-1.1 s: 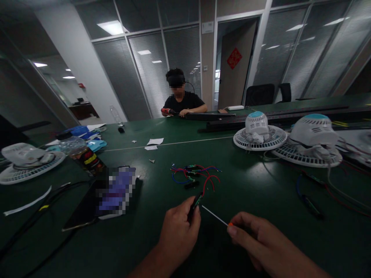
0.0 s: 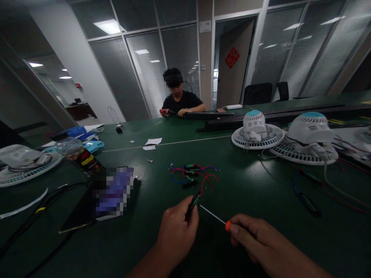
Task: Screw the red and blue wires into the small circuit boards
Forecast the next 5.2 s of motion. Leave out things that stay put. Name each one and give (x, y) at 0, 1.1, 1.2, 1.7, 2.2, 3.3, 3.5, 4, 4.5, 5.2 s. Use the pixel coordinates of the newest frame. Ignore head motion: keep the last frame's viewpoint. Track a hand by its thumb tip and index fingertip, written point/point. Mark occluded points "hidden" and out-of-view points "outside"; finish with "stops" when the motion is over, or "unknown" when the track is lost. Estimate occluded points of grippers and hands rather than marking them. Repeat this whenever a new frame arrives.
orange and black screwdriver: (228, 225) (228, 225) (228, 225) (228, 224) (223, 219) (195, 179) (195, 174) (198, 173) (201, 174) (306, 194)
small circuit board with wires: (194, 203) (194, 202) (194, 202) (194, 202) (190, 202) (185, 186) stops
left hand: (195, 208)/(200, 199) (195, 207)/(200, 198) (195, 207)/(199, 198) (195, 207)/(200, 197) (192, 203)/(195, 192) (181, 192)/(190, 182) (183, 191)/(188, 177) (187, 191)/(187, 180) (181, 188)/(185, 181) (214, 226)/(222, 218)
right hand: (229, 223)/(231, 244) (228, 230)/(229, 240) (228, 231)/(228, 238) (227, 225)/(229, 241) (226, 226)/(224, 224) (192, 184)/(191, 180) (191, 185)/(190, 180) (193, 184)/(192, 181) (198, 179)/(198, 175) (297, 198)/(314, 208)

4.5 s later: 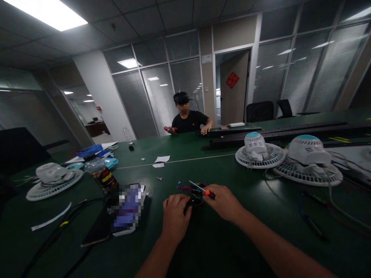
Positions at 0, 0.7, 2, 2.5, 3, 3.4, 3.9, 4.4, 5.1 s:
orange and black screwdriver: (207, 192) (307, 216) hidden hidden (230, 235) (233, 222) (240, 218) (219, 210) (217, 207)
small circuit board with wires: (315, 227) hidden (193, 219) (197, 225) (196, 222) (194, 211) (199, 210) (203, 213) (203, 207)
left hand: (188, 206)/(192, 199) (220, 245)/(227, 237) (190, 205)/(198, 214) (197, 209)/(202, 220) (194, 207)/(203, 221) (199, 213)/(199, 215) (208, 213)/(209, 215) (206, 217)/(208, 225) (202, 209)/(206, 219)
right hand: (204, 198)/(204, 194) (300, 220)/(317, 231) unknown

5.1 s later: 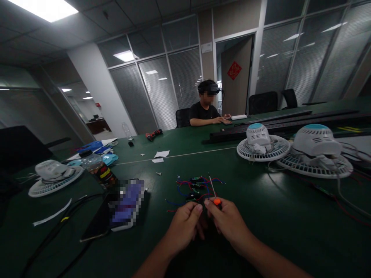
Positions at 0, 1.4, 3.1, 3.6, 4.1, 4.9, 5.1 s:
orange and black screwdriver: (217, 202) (317, 186) hidden hidden (229, 244) (237, 239) (237, 239)
small circuit board with wires: (202, 202) (198, 196) stops
small circuit board with wires: (323, 192) hidden (197, 223) stops
left hand: (201, 205)/(205, 214) (214, 234)/(215, 236) (196, 203)/(207, 211) (196, 203)/(207, 211) (196, 209)/(202, 206) (200, 212)/(204, 207) (200, 212)/(204, 207)
right hand: (205, 201)/(206, 213) (315, 184)/(319, 189) unknown

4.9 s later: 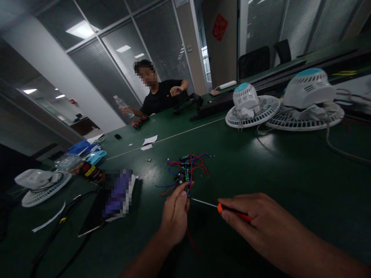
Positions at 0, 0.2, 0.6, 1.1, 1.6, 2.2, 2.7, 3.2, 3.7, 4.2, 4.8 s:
orange and black screwdriver: (220, 208) (221, 207) (217, 199) (216, 199) (215, 199) (214, 199) (215, 199) stops
right hand: (225, 211)/(224, 228) (223, 203)/(223, 217) (220, 196)/(220, 190) (224, 190)/(222, 205) (223, 198)/(223, 191) (224, 195)/(225, 181) (224, 189)/(221, 184) (226, 188)/(220, 183) (223, 190)/(229, 174) (226, 187)/(227, 175) (230, 182)/(225, 181)

